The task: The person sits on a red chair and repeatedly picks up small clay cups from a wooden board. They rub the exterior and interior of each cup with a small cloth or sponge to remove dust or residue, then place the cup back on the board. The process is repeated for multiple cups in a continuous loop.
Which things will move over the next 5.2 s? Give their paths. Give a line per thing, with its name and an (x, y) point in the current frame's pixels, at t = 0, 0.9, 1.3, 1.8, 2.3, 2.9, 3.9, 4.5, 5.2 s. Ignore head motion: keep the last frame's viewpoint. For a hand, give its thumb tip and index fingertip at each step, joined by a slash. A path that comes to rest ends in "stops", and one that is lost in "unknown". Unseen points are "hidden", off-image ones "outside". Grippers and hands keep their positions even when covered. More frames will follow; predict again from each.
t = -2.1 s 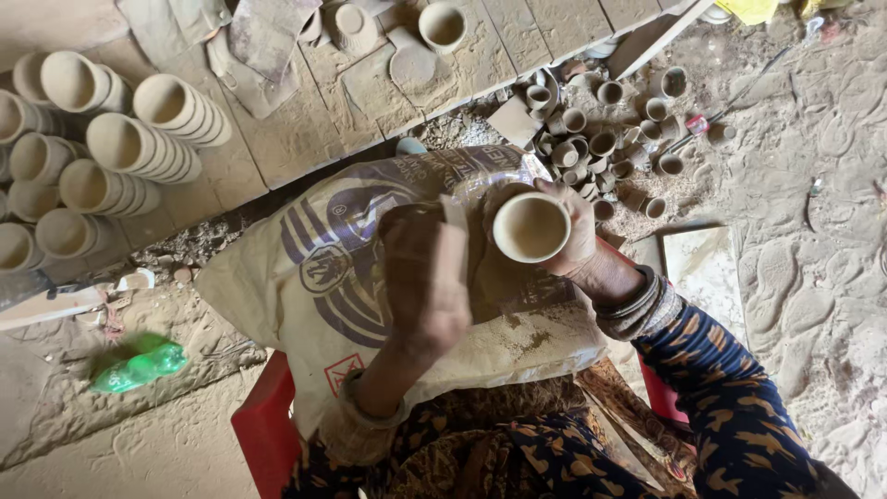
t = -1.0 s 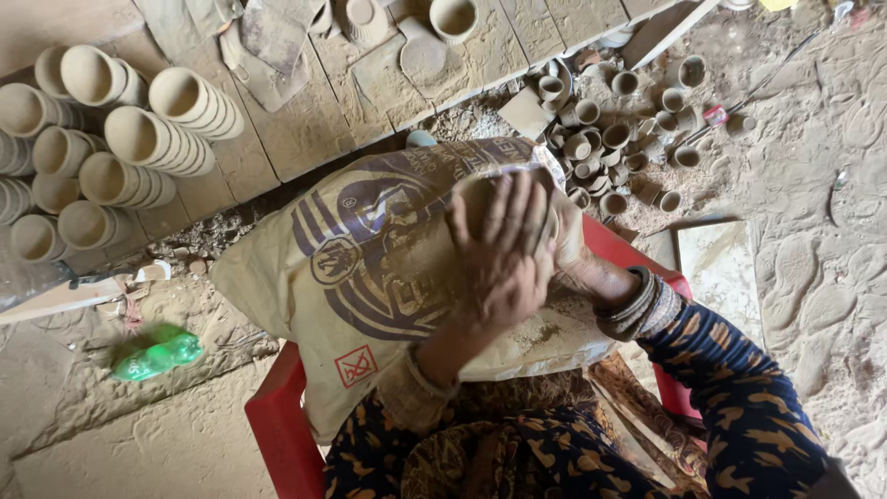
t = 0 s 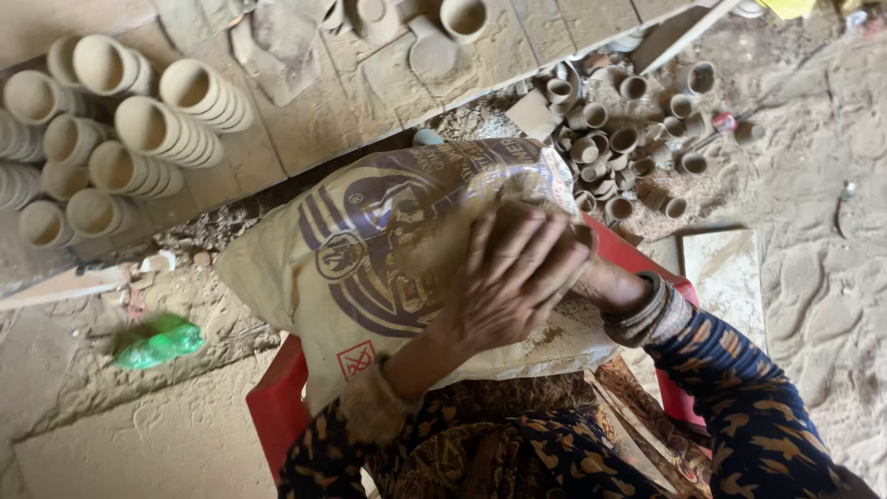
small clay cup: (551, 225) (545, 237) (533, 231) (529, 238) (536, 234) (535, 231) (530, 204) (587, 236) (540, 215)
small dusty beige cloth: hidden hidden hidden hidden hidden hidden (410, 230) (430, 232) (499, 225)
left hand: (554, 274)/(564, 228) (552, 265)/(554, 245) (533, 248)/(528, 237) (521, 259)/(523, 265) (524, 265)/(516, 237) (498, 219)/(500, 199) (394, 230)/(408, 201) (406, 242)/(425, 212) (525, 241)/(535, 213)
right hand: (530, 219)/(537, 199) (534, 222)/(538, 197) (526, 219)/(518, 209) (516, 241)/(514, 211) (532, 209)/(524, 190) (525, 204)/(515, 192) (528, 202)/(540, 160) (590, 178)/(540, 216) (532, 226)/(537, 187)

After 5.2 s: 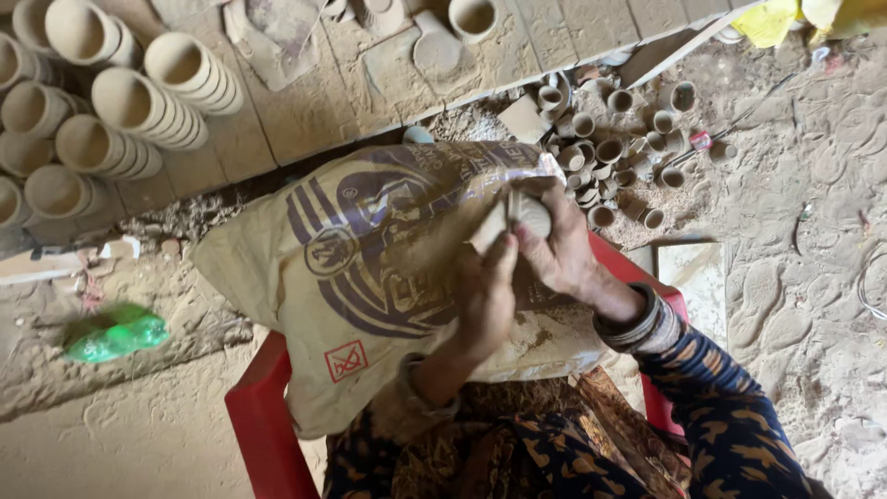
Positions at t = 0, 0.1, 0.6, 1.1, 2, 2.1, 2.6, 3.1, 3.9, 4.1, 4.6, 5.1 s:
small clay cup: (529, 216) (524, 222) (501, 208) (517, 212) (519, 233) (507, 233) (523, 227) (540, 217) (503, 206) (483, 213) (506, 213) (505, 205)
small dusty beige cloth: (491, 226) (527, 266) (497, 232) (506, 247) (515, 249) (510, 244) (502, 233) (420, 243) (448, 235) (440, 211) (490, 223) (489, 210)
left hand: (518, 242)/(525, 214) (525, 243)/(517, 211) (516, 245)/(524, 228) (517, 250)/(515, 231) (518, 264)/(519, 258) (520, 260)/(520, 251) (503, 244)/(499, 242) (414, 249)/(418, 231) (438, 227)/(455, 198) (453, 228)/(449, 185) (489, 232)/(478, 202) (487, 217)/(473, 189)
right hand: (524, 228)/(524, 189) (529, 207)/(522, 193) (527, 187)/(504, 199) (527, 206)/(504, 200) (515, 214)/(495, 211) (507, 200)/(493, 217) (528, 198)/(507, 193) (562, 179)/(521, 182) (540, 200)/(497, 194) (505, 240)/(494, 227) (504, 232)/(496, 218) (505, 228)/(501, 225)

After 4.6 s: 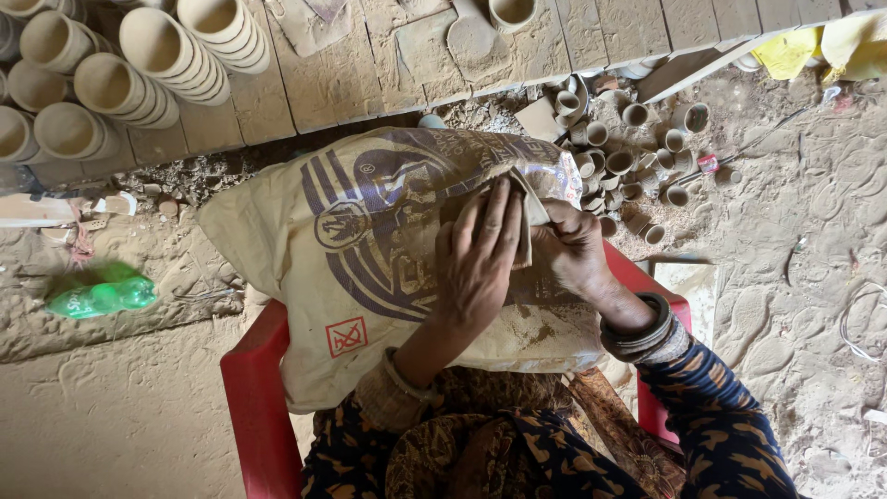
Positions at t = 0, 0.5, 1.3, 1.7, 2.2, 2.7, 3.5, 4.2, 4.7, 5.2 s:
small clay cup: (532, 211) (530, 204) (534, 217) (526, 208) (530, 210) (516, 215) (495, 238) (534, 221) (520, 212) (513, 228)
small dusty beige cloth: (517, 219) (515, 206) (524, 214) (512, 209) (526, 234) (489, 206) (505, 201) (528, 221) (508, 215) (436, 193)
left hand: (513, 228)/(509, 196) (512, 213)/(503, 183) (535, 249)/(522, 206) (526, 234)/(514, 197) (522, 224)/(507, 194) (501, 203)/(495, 196) (469, 200)/(507, 216) (531, 239)/(523, 198) (521, 221)/(511, 189) (436, 202)/(448, 191)
right hand: (527, 230)/(521, 215) (527, 226)/(523, 223) (530, 238)/(522, 222) (534, 230)/(523, 225) (528, 229)/(522, 218) (525, 236)/(520, 230) (508, 271)/(502, 254) (534, 240)/(523, 228) (524, 240)/(521, 223) (526, 258)/(518, 243)

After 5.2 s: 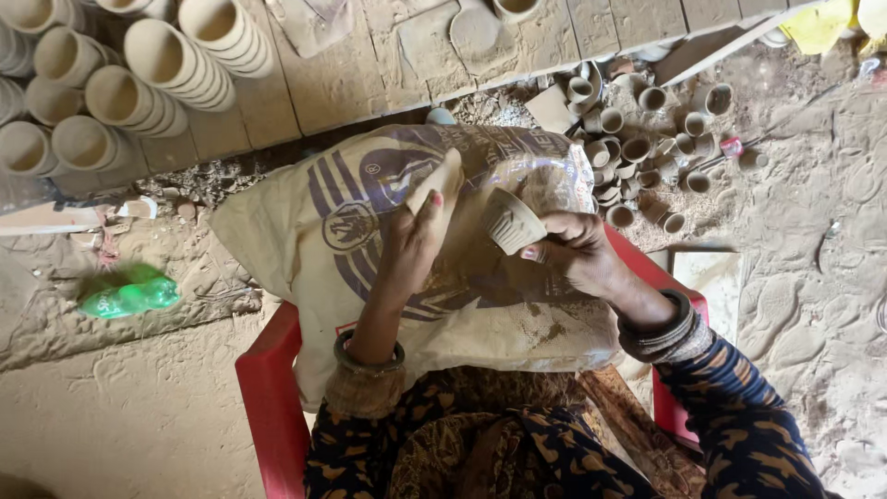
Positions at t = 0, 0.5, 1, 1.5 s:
small dusty beige cloth: (438, 190) (516, 211) (494, 190) (488, 190)
left hand: (437, 199)/(450, 188) (525, 211)/(514, 178) (484, 202)/(508, 181) (503, 198)/(509, 177)

